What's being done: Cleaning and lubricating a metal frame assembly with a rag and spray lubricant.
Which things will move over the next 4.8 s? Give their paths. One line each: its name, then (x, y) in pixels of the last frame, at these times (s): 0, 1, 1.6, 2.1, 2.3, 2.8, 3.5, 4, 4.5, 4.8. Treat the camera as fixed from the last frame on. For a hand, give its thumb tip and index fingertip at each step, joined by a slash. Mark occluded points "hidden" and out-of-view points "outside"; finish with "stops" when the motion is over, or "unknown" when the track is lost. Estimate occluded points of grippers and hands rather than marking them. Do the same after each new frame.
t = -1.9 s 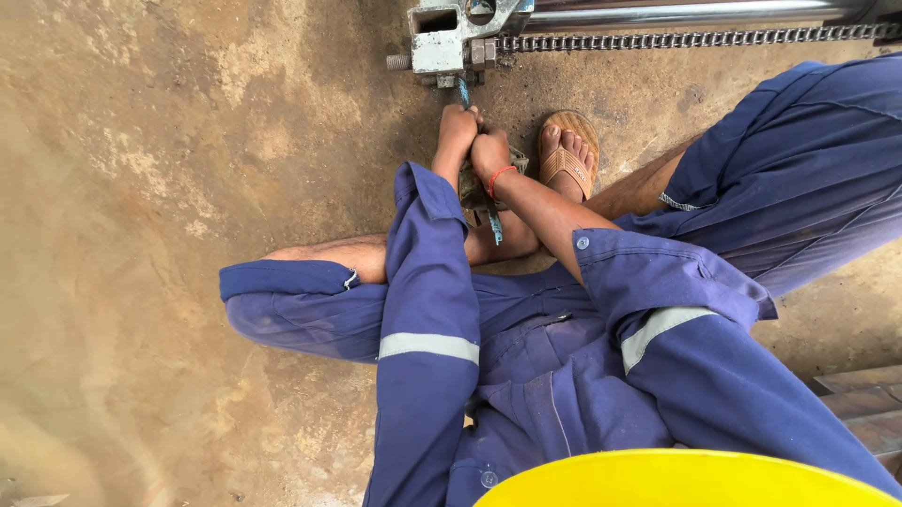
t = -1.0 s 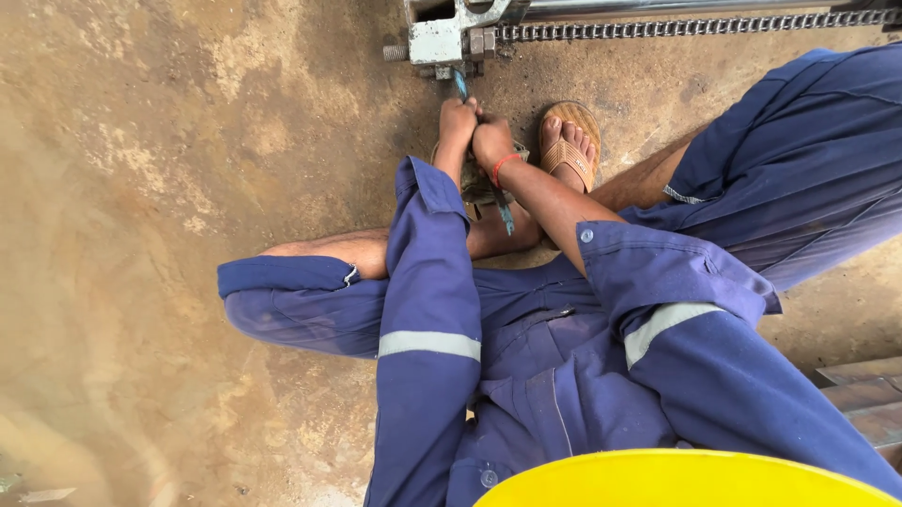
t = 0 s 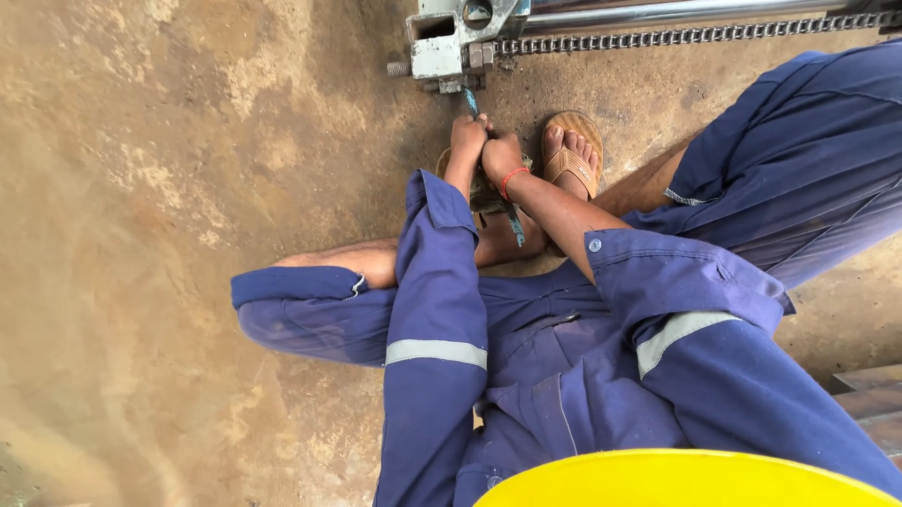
blue hacksaw blade: (495, 166) (493, 163) (490, 164) (495, 159) (499, 156) (512, 145) stops
left hand: (484, 113)/(487, 127) (482, 111)/(486, 124) (480, 112)/(484, 126) (483, 108)/(488, 122) (483, 106)/(489, 120) (486, 101)/(494, 112) (487, 102)/(496, 111) (485, 96)/(495, 108) (484, 101)/(490, 112) (482, 103)/(491, 114)
right hand: (489, 128)/(478, 144) (489, 133)/(476, 143) (485, 129)/(475, 136) (493, 132)/(478, 132) (494, 131)/(483, 133) (500, 120)/(493, 119) stops

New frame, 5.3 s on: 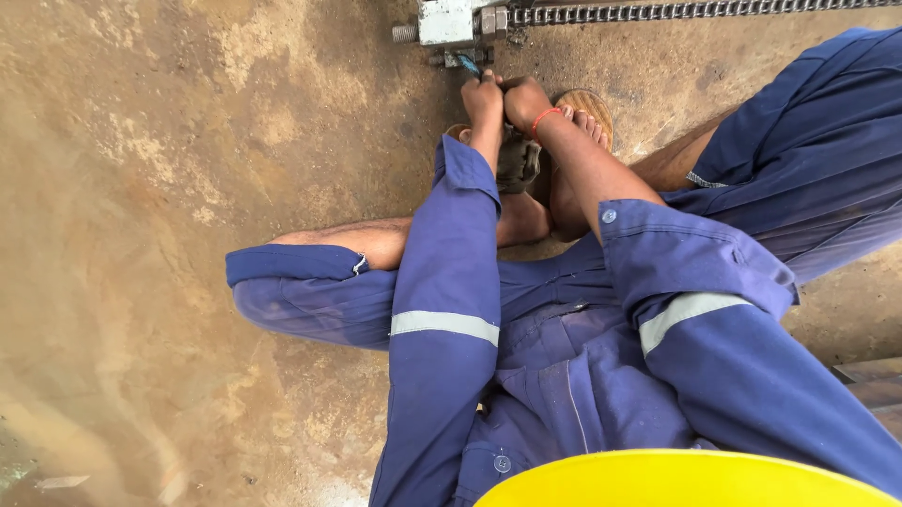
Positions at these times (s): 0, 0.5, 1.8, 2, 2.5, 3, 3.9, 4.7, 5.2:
blue hacksaw blade: (520, 110) (525, 108) (517, 125) (514, 124) (516, 109) (522, 107) (542, 106) (521, 121) (518, 119)
dirty olive-brown rag: (517, 159) (517, 159) (517, 159) (517, 159) (517, 159) (453, 149) (489, 84) (391, 121) (387, 130)
left hand: (488, 68)/(497, 81) (494, 65)/(502, 77) (498, 67)/(503, 82) (496, 68)/(502, 82) (471, 90)/(469, 101) (434, 112)/(435, 115) (505, 84)/(499, 65) (448, 94)/(440, 90) (442, 87)/(425, 74)
right hand: (508, 91)/(496, 90) (510, 87)/(498, 90) (511, 94)/(500, 91) (508, 94)/(499, 92) (507, 88)/(507, 87) (511, 78)/(517, 76) (533, 63)/(541, 64) (515, 78)/(515, 87) (509, 83)/(507, 97)

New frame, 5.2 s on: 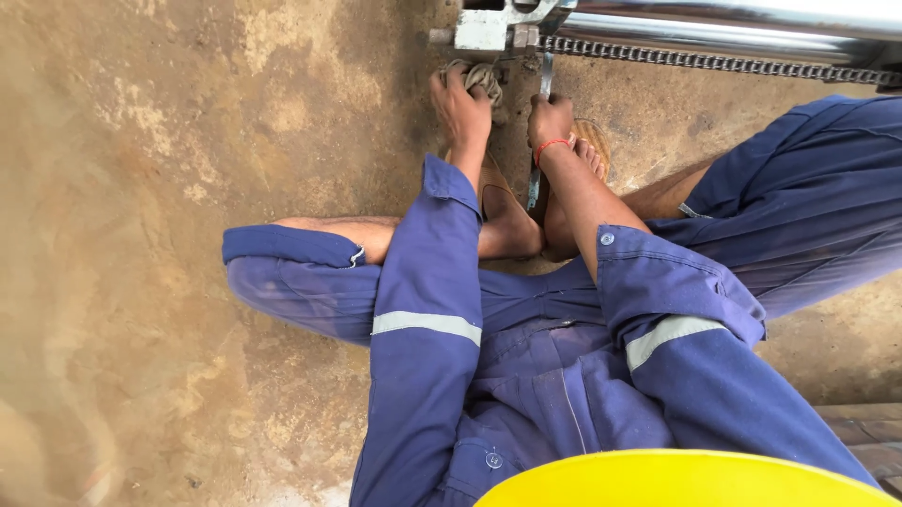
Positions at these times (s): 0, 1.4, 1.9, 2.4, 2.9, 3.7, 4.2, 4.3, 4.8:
blue hacksaw blade: (541, 130) (557, 176) (722, 165) (803, 134) (785, 141) (781, 157) (787, 138) (770, 141) (725, 151)
dirty olive-brown rag: (474, 82) (463, 112) (546, 86) (567, 81) (572, 65) (555, 63) (567, 57) (572, 65) (579, 69)
left hand: (477, 86)/(463, 71) (448, 97)/(450, 97) (553, 100)/(540, 84) (598, 123)/(590, 125) (553, 88)/(557, 59) (593, 76)/(575, 74) (602, 80)/(592, 85) (597, 87)/(579, 79) (614, 93)/(588, 69)
right hand: (539, 93)/(534, 108) (568, 196)/(568, 178) (715, 181)/(723, 151) (775, 169)/(768, 139) (759, 175)/(752, 149) (754, 188)/(746, 164) (750, 175)/(747, 149) (744, 170)/(745, 145) (712, 175)/(695, 152)

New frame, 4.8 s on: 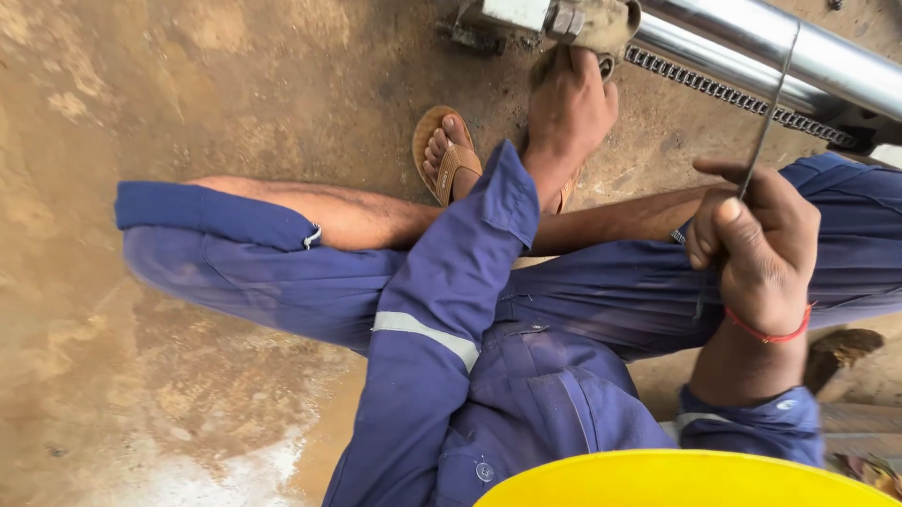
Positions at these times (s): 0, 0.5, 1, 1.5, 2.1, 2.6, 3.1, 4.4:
blue hacksaw blade: (750, 172) (760, 112) hidden hidden hidden hidden hidden (697, 136)
dirty olive-brown rag: (592, 34) (599, 35) (548, 57) (588, 61) (583, 72) (564, 68) (562, 62) (549, 59)
left hand: (602, 72)/(585, 37) (617, 57)/(595, 6) (635, 59)/(624, 28) (564, 45)/(574, 24) (611, 36)/(633, 45) (630, 24)/(655, 51) (640, 17)/(659, 44) (613, 27)/(631, 39)
right hand: (734, 195)/(712, 164) (725, 115)/(720, 75) (705, 76)/(686, 32) (683, 115)/(659, 66) (674, 102)/(661, 54) (643, 58)/(631, 72) (640, 42)/(636, 56) (646, 63)/(636, 23)

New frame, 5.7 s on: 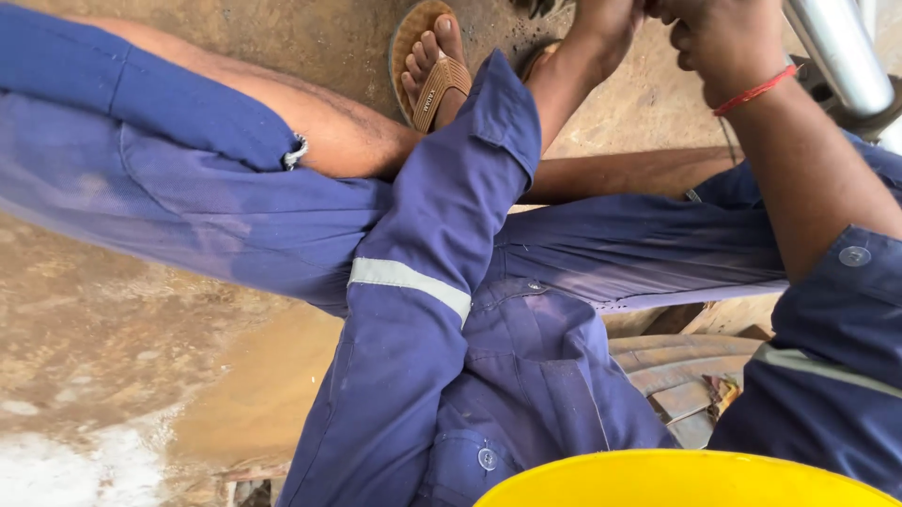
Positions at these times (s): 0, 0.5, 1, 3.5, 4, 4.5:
dirty olive-brown rag: hidden hidden (585, 3) hidden hidden (493, 10)
right hand: (670, 4)/(669, 16) outside (713, 2)/(714, 5) (764, 76)/(759, 29) (782, 68)/(780, 30) (799, 51)/(803, 5)

